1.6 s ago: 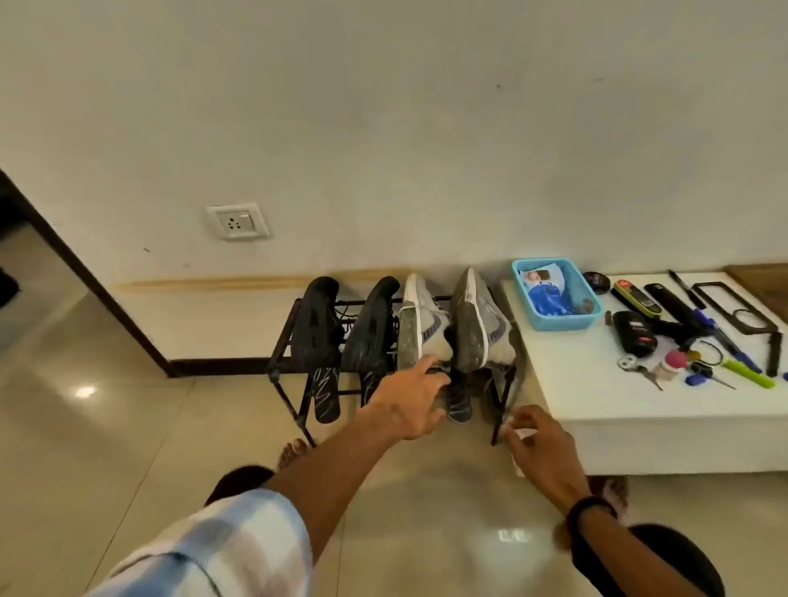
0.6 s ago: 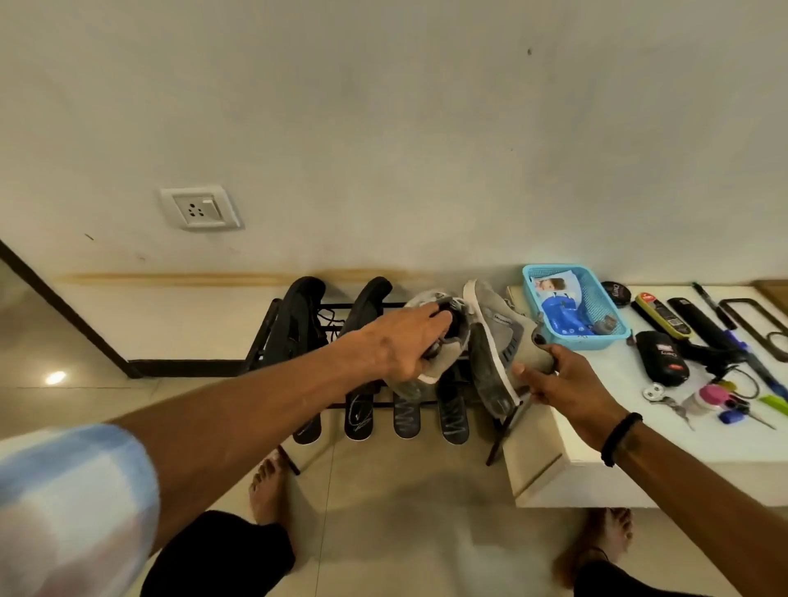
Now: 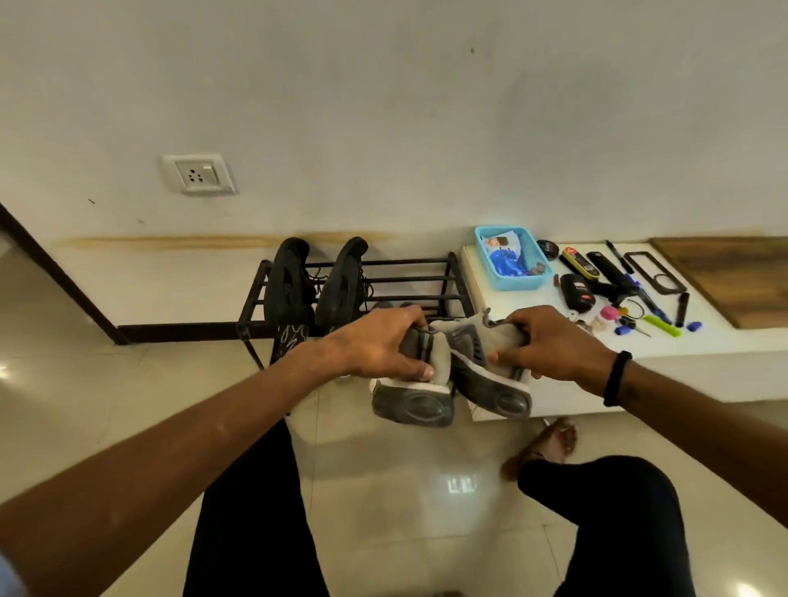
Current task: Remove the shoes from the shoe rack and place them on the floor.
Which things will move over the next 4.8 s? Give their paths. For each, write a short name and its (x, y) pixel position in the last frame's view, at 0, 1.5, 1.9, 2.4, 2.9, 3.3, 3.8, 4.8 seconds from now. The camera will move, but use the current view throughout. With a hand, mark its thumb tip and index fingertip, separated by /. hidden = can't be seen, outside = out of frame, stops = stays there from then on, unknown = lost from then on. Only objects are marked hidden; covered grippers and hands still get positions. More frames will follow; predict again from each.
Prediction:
grey sneaker: (414, 375) (418, 439) (424, 515) (405, 471) (410, 425) (409, 436) stops
grey sneaker: (486, 363) (454, 427) (454, 452) (455, 460) (452, 422) (449, 423) (449, 435) (449, 435)
black lace-up shoe: (288, 286) (288, 286) (288, 286) (288, 286) (288, 286) (288, 286) (288, 273) (184, 331)
black lace-up shoe: (343, 286) (343, 286) (343, 286) (343, 286) (343, 286) (343, 286) (343, 286) (241, 314)
left hand: (433, 372)/(428, 335) (429, 455)/(424, 440) (434, 518)/(434, 501) (420, 487)/(414, 471) (421, 451)/(419, 442) (413, 442)/(407, 439) (306, 314)/(312, 290) (191, 354)/(184, 335)
right hand: (489, 357)/(495, 335) (456, 433)/(454, 433) (459, 459)/(463, 460) (455, 460)/(458, 459) (458, 459)/(450, 454) (442, 468)/(448, 459) (359, 317)/(373, 313) (252, 347)/(250, 323)

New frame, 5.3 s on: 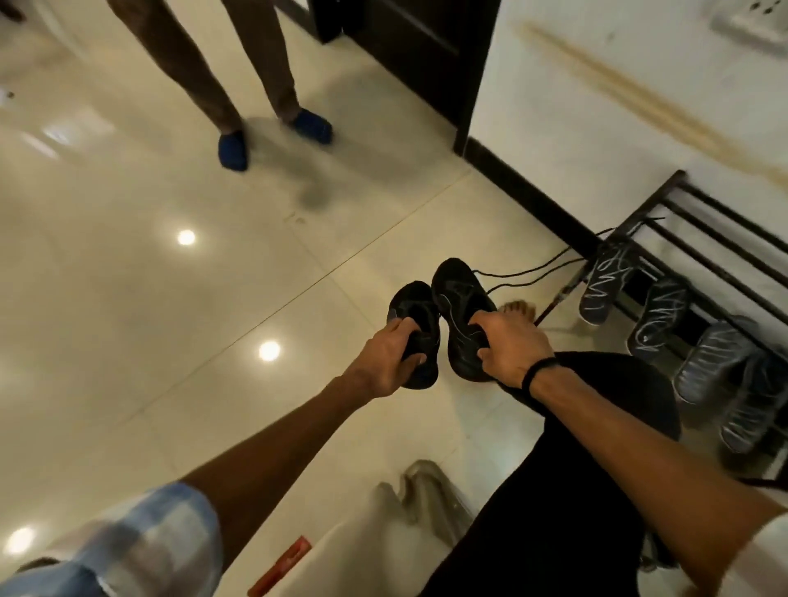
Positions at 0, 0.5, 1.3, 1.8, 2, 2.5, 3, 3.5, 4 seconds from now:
black lace-up shoe: (414, 332) (368, 385) (340, 380) (346, 373) stops
black lace-up shoe: (465, 318) (403, 357) (386, 354) (377, 339) stops
grey chalk-marked insole: (712, 361) (712, 361) (712, 361) (712, 361) (712, 361) (712, 361) (712, 361) (743, 363) (755, 367)
grey chalk-marked insole: (754, 404) (754, 404) (754, 404) (754, 404) (754, 404) (754, 404) (754, 404) (780, 394) (787, 395)
left hand: (422, 357)/(413, 339) (379, 418)/(364, 400) (354, 412)/(349, 400) (394, 359)/(393, 347) (455, 306)/(464, 295) (774, 368)/(774, 353) (718, 402)/(698, 399) (708, 399)/(721, 397) (726, 395)/(735, 401)
right hand: (484, 351)/(474, 326) (406, 381)/(396, 370) (378, 413)/(383, 382) (390, 363)/(393, 344) (451, 309)/(447, 298) outside (757, 453)/(753, 452) (741, 436)/(750, 435) (747, 428)/(747, 428)

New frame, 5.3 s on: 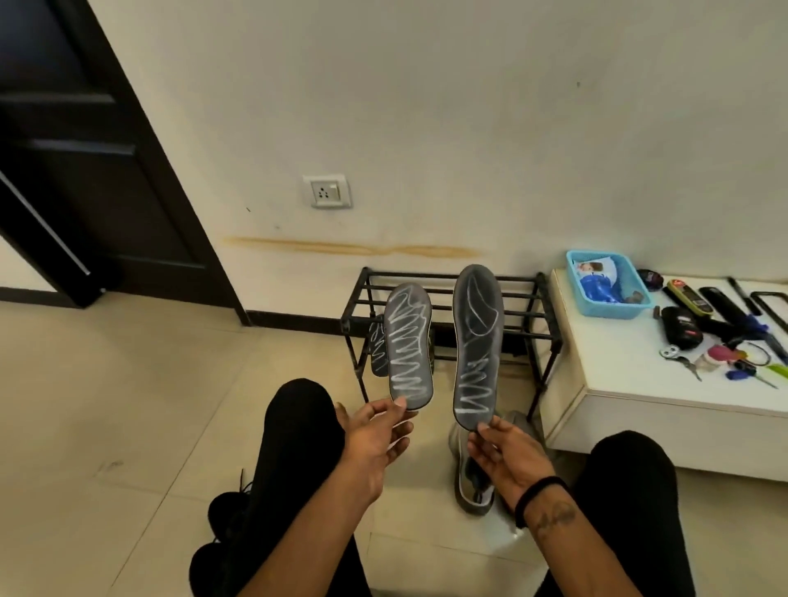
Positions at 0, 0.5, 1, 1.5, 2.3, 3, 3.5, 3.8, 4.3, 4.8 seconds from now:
grey chalk-marked insole: (409, 345) (398, 368) (406, 406) (413, 459) (413, 438) stops
grey chalk-marked insole: (477, 347) (461, 351) (439, 405) (441, 432) (430, 438) stops
black chalk-marked insole: (378, 346) (378, 346) (378, 346) (378, 346) (382, 344) (387, 373) (375, 322) (298, 309) (274, 429) (298, 472)
black chalk-marked insole: (421, 342) (421, 342) (421, 342) (421, 342) (416, 341) (415, 372) (423, 320) (359, 304) (333, 418) (338, 447)
left hand: (404, 401)/(402, 404) (403, 412)/(400, 417) (404, 439)/(401, 442) (406, 498)/(401, 509) (385, 363)/(389, 367) (392, 364)/(390, 369) (374, 374)/(368, 378) (297, 379)/(295, 383) (272, 446)/(274, 451) (293, 470)/(295, 473)
right hand: (477, 430)/(475, 420) (465, 441)/(462, 429) (446, 466)/(442, 460) (441, 486)/(440, 485) (429, 364)/(428, 363) (429, 395)/(428, 391) (433, 389)/(428, 379) (365, 377)/(361, 367) (333, 432)/(333, 434) (327, 444)/(337, 441)

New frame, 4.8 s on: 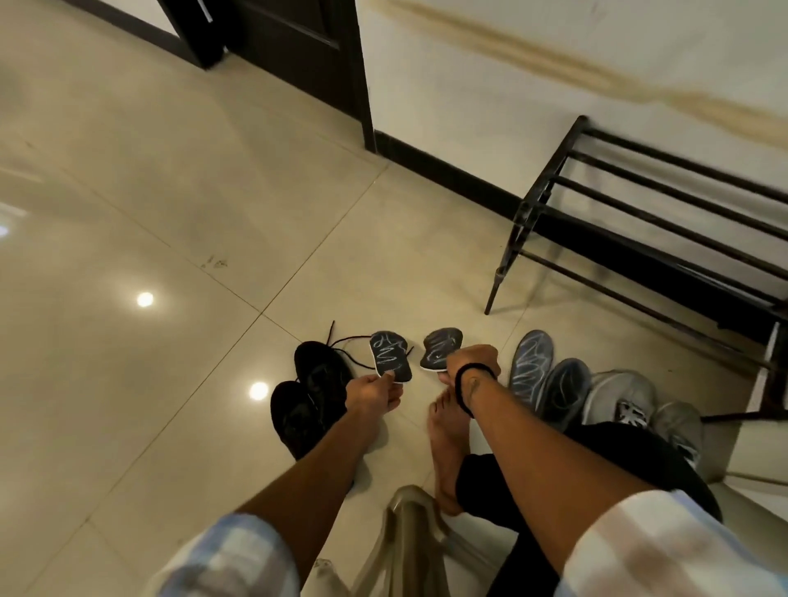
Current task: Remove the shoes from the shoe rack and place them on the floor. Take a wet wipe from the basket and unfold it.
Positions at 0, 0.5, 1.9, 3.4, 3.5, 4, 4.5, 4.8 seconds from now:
black chalk-marked insole: (390, 356) (411, 334) stops
left hand: (392, 378)/(393, 383) (433, 346)/(437, 358) outside outside outside outside outside outside
right hand: (440, 364)/(451, 361) (432, 318)/(438, 317) outside outside outside outside outside outside

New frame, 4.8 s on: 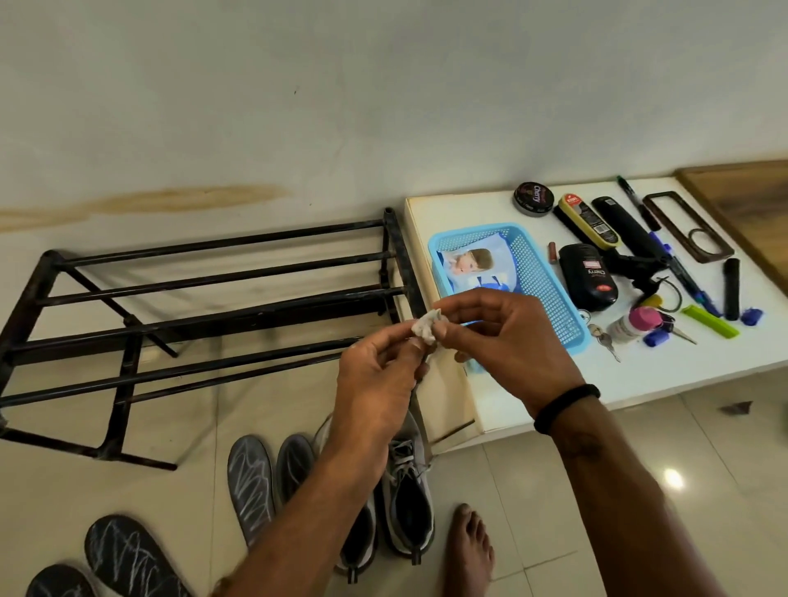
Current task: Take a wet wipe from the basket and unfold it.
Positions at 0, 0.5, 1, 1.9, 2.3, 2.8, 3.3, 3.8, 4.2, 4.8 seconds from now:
light blue plastic basket: (507, 293) (507, 293) (507, 293) (497, 274) stops
crumpled white wet wipe: (427, 326) (419, 338) (388, 337) (374, 333) (374, 329) outside outside outside outside outside
left hand: (427, 330)/(427, 314) (395, 317)/(402, 312) (388, 312)/(381, 307) (378, 324)/(367, 309) (374, 323)/(365, 313) outside outside outside outside outside
right hand: (436, 330)/(438, 311) (435, 336)/(434, 329) (442, 336)/(448, 340) (453, 297)/(465, 288) (398, 276)/(399, 290) outside outside outside outside outside

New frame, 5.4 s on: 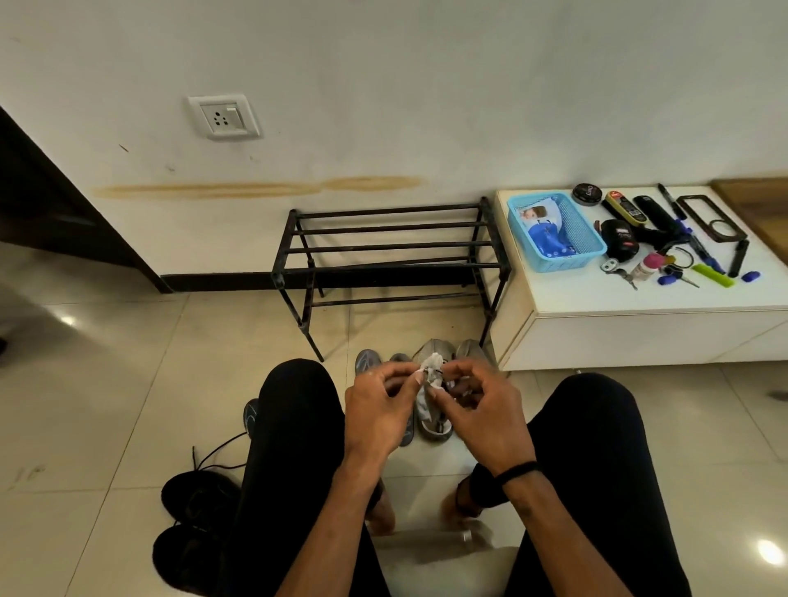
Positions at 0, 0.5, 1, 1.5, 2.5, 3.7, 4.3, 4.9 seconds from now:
crumpled white wet wipe: (431, 373) (451, 368) (426, 379) (437, 382) (450, 375) (562, 279) hidden hidden
left hand: (424, 372)/(420, 363) (417, 353)/(413, 357) (415, 371)/(414, 357) (415, 371)/(418, 361) (415, 379)/(425, 366) (541, 257)/(550, 272) (546, 232)/(539, 214) (541, 232)/(530, 217)
right hand: (431, 389)/(443, 372) (472, 364)/(476, 359) (438, 381)/(447, 369) (460, 370)/(459, 371) (479, 365)/(482, 360) (563, 283)/(571, 280) (562, 237)/(564, 229) (545, 230)/(547, 234)

